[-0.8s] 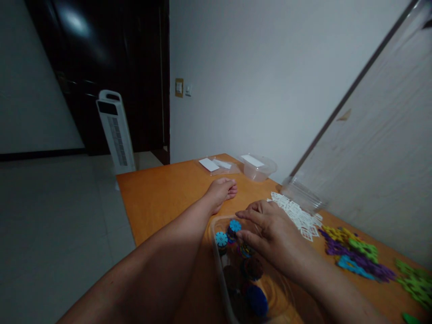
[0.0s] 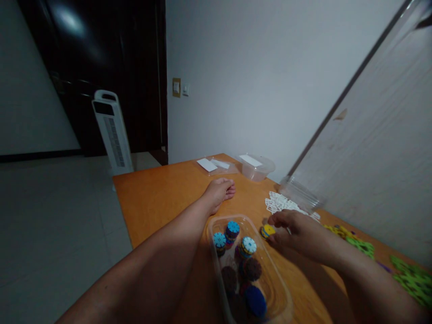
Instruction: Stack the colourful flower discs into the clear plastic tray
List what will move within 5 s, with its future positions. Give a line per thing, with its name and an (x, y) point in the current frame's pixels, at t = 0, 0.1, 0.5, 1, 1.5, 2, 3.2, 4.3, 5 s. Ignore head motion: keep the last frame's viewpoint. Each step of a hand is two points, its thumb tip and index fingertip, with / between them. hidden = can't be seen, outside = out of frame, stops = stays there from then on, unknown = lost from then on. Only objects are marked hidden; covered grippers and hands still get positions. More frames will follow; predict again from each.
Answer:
yellow flower disc: (269, 229) (268, 230) (257, 221) (221, 239) stops
yellow flower disc: hidden hidden hidden hidden (268, 231) (270, 226) (229, 278) stops
blue flower disc: hidden hidden hidden hidden hidden hidden (268, 230) (241, 298) (238, 308)
right hand: (273, 236)/(270, 235) (273, 235)/(272, 236) (261, 229)/(257, 223) (235, 234)/(231, 224) (276, 234)/(274, 234) (274, 235)/(272, 236) (273, 235)/(269, 232) (265, 320)/(251, 320) (278, 244)/(285, 259)

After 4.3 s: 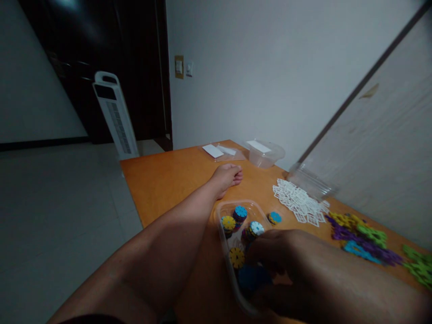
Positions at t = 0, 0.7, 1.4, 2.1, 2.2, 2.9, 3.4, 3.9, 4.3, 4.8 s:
blue flower disc: (248, 276) (245, 285) stops
blue flower disc: (275, 216) (275, 216) (275, 216) (275, 216) (275, 215) (275, 262) (262, 277) stops
right hand: (273, 296)/(259, 296) (287, 229)/(293, 243) (260, 293)/(257, 289) (280, 224)/(274, 220) (279, 224)/(272, 220) (291, 278)/(289, 273) (283, 248)/(291, 258) (280, 265)/(283, 283) (278, 268)/(289, 287) (278, 221)/(272, 213)

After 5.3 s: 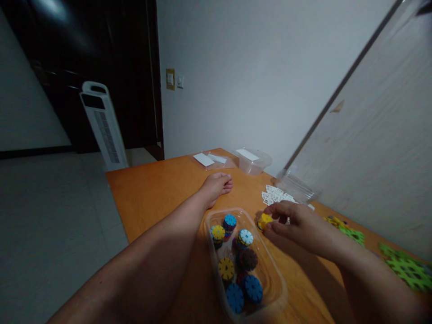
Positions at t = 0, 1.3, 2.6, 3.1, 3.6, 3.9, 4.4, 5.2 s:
yellow flower disc: (266, 219) (251, 259) stops
yellow flower disc: (263, 225) (264, 223) (246, 236) stops
yellow flower disc: hidden hidden (262, 223) (263, 223) (229, 228) (219, 232) stops
right hand: (270, 226)/(265, 224) (266, 228)/(262, 219) (267, 220)/(261, 219) (267, 229)/(261, 225) (235, 233)/(227, 226) (230, 233)/(224, 224) (269, 226)/(265, 223) (260, 238)/(273, 244)

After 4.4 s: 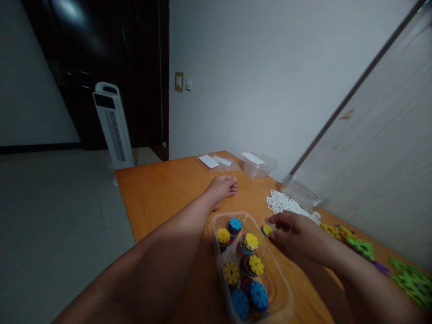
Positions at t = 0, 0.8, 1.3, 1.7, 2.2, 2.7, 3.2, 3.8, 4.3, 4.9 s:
yellow flower disc: (267, 229) (269, 236) (270, 240) (263, 249) (260, 255) (257, 260) stops
right hand: (274, 232)/(269, 228) (264, 244)/(278, 250) (271, 237)/(282, 243) (267, 243)/(282, 254) (263, 254)/(274, 259) (265, 273)/(272, 267) (263, 276)/(266, 269) (267, 272)/(265, 266) (286, 232)/(282, 235) (269, 240)/(258, 227)

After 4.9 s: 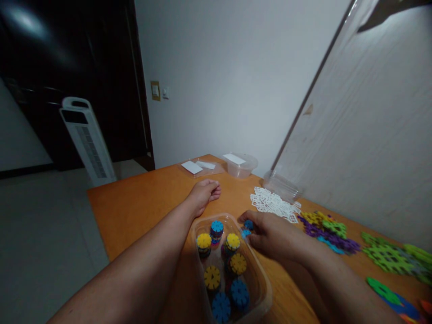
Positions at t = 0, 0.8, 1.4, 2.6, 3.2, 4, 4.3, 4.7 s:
clear plastic tray: (230, 268) (230, 268) (230, 268) (223, 266) (229, 268) (259, 302) outside outside
blue flower disc: (246, 232) (249, 231) (252, 231) hidden (302, 307) stops
left hand: (220, 183)/(218, 187) (220, 184)/(219, 187) (221, 183)/(219, 187) (222, 184)/(220, 187) (229, 187)/(226, 192) (252, 205)/(244, 207) (270, 223)/(261, 224) (298, 258)/(301, 256)
right hand: (253, 237)/(242, 227) (248, 233)/(256, 237) (253, 229)/(260, 235) (219, 297)/(232, 221) (243, 319)/(245, 246) outside outside outside

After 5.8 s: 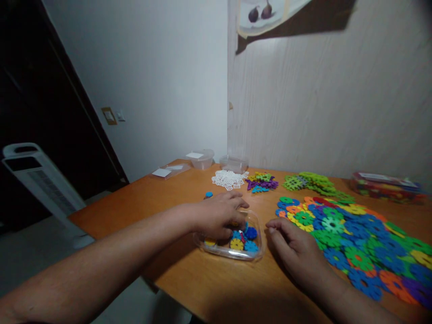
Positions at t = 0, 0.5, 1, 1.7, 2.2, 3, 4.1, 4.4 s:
blue flower disc: hidden hidden hidden (236, 218) hidden hidden (250, 219) (253, 227)
left hand: (230, 234)/(243, 232) (230, 236)/(240, 238) (233, 238)/(238, 241) (234, 216)/(235, 217) (239, 223)/(243, 221) (241, 231)/(245, 229) (244, 221)/(247, 221) (247, 225)/(244, 225)

